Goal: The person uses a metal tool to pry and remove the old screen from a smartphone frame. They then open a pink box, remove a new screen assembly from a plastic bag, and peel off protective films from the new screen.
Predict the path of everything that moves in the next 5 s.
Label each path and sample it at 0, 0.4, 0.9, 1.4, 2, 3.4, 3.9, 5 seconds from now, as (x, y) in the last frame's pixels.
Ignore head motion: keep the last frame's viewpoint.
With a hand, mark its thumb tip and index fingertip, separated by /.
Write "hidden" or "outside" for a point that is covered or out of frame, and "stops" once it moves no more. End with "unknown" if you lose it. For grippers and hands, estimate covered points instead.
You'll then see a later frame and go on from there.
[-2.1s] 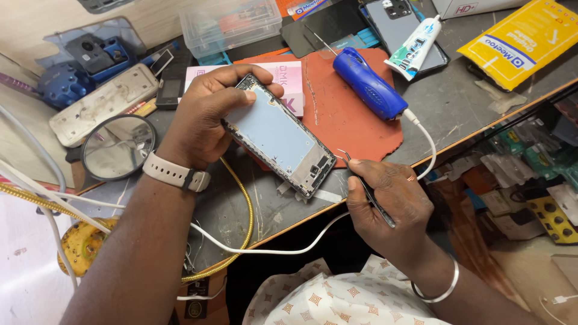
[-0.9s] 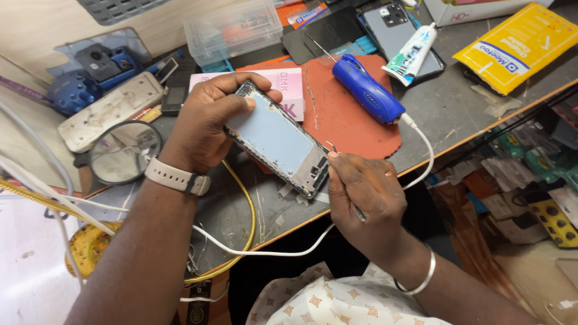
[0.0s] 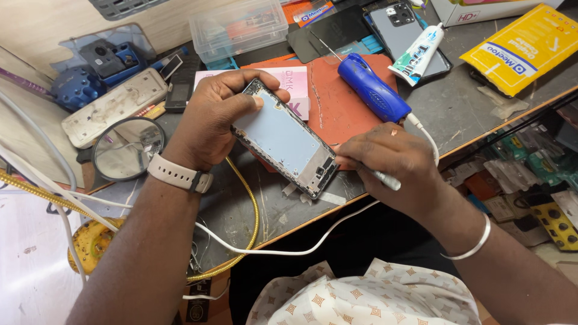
smartphone frame with pale blue panel: (284, 138) (284, 138) (281, 139) (280, 141) (284, 142) (288, 143) (302, 160) (305, 160)
dark metal tweezers: (368, 170) (370, 172) (361, 161) (363, 160) (354, 155) (324, 119) (324, 118) (371, 155)
left hand: (256, 104)/(277, 84) (256, 104)/(276, 85) (255, 104)/(274, 86) (254, 109)/(274, 89) (258, 107)/(276, 89) (261, 104)/(255, 83) (279, 120)/(278, 99) (280, 116)/(278, 98)
right hand: (346, 160)/(344, 153) (341, 171)/(343, 155) (327, 159)/(333, 150) (325, 161)/(327, 149) (321, 155)/(321, 146) (286, 116)/(291, 110) (291, 119)/(295, 113) (331, 159)/(338, 155)

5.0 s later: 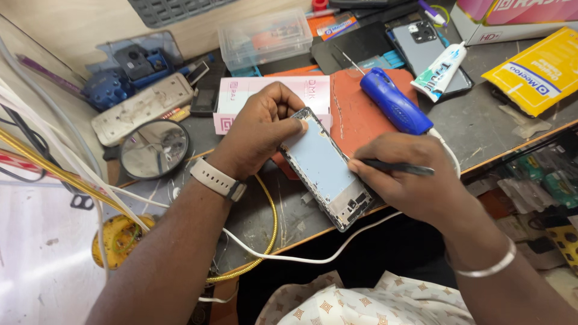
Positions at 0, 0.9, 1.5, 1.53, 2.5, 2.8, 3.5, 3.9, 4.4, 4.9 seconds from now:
smartphone frame with pale blue panel: (325, 168) (322, 158) stops
dark metal tweezers: (390, 166) (404, 178) (385, 171) (383, 167) (392, 165) (396, 172) (375, 150) (382, 153) (405, 174) (400, 178)
left hand: (304, 126)/(303, 109) (300, 123)/(312, 102) stops
right hand: (352, 167)/(359, 164) (364, 174)/(367, 165) (348, 159)/(354, 155) (346, 156)/(352, 152) (354, 160)/(359, 156) (356, 167)/(359, 160) (339, 150)/(344, 142) (346, 151)/(351, 144) (363, 167)/(369, 159) (360, 172)/(365, 166)

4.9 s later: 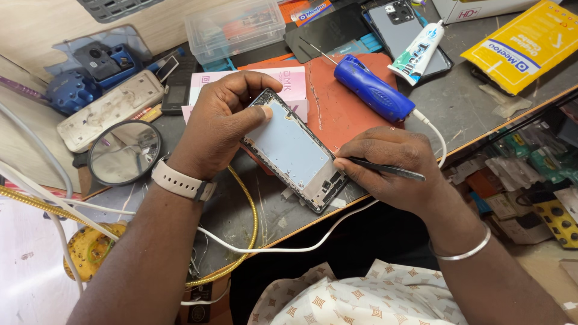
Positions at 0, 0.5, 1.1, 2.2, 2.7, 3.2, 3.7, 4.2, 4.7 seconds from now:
smartphone frame with pale blue panel: (294, 151) (294, 151) (292, 150) (294, 154) (291, 151) (292, 155) (302, 192) (306, 193) (306, 196)
dark metal tweezers: (379, 168) (373, 161) (375, 165) (340, 134) (343, 133) (353, 146) (370, 164) (375, 172) (360, 179)
left hand: (267, 114)/(279, 90) (266, 114)/(279, 91) (266, 112)/(276, 89) (266, 116)/(279, 92) (264, 114)/(277, 89) (265, 114)/(279, 92) (292, 141)/(301, 126) (295, 142)/(292, 138) (293, 151)/(280, 147)
right hand: (337, 164)/(342, 158) (331, 160)/(338, 156) (334, 161)/(340, 157) (302, 133)/(310, 128) (307, 137)/(311, 129) (309, 144)/(314, 135) (327, 170)/(333, 151) (338, 169)/(342, 154) (338, 187)/(330, 174)

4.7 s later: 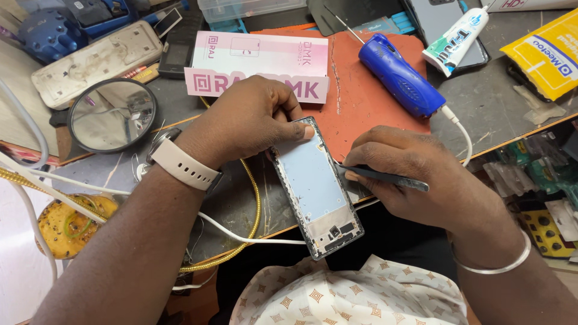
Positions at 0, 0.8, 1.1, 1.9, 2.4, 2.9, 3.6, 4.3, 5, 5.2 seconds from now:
dark metal tweezers: (383, 177) (360, 160) (409, 144) (410, 157) (390, 169) (389, 171) (385, 169) (399, 127) (385, 150) (385, 151)
right hand: (356, 183)/(350, 169) (334, 169)/(338, 162) (363, 154)/(359, 134) (366, 164)/(377, 142) (350, 177)/(360, 165) (347, 174)/(359, 165) (344, 172)/(356, 163) (353, 142)/(357, 125) (348, 168)/(350, 155) (347, 167)/(350, 156)

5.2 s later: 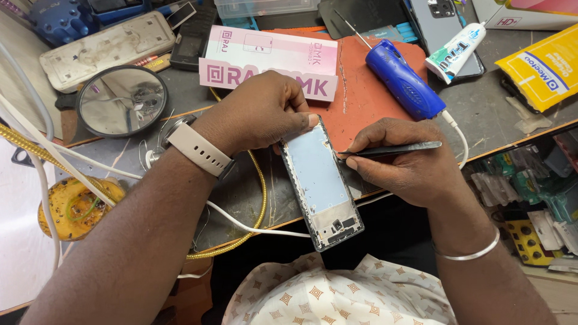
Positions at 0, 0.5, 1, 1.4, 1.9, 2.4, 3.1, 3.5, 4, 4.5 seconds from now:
dark metal tweezers: (391, 150) (379, 138) (398, 122) (378, 135) (374, 128) (373, 128) (370, 134) (368, 131) (371, 133) (372, 137)
left hand: (314, 123)/(299, 124) (309, 125)/(302, 126) (311, 123)/(305, 124) (310, 126)/(303, 125) (306, 125)/(304, 125) (308, 125)/(303, 127) (309, 125)/(305, 124) (309, 125)/(305, 127) (310, 124)/(306, 126) (304, 136)/(308, 125)
right hand: (353, 164)/(356, 153) (340, 149)/(344, 142) (354, 133)/(360, 118) (340, 142)/(342, 129) (350, 133)/(350, 128) (349, 132)/(350, 128) (347, 134)/(348, 133) (351, 131)/(351, 128) (348, 133)/(348, 130) (342, 137)/(343, 133)

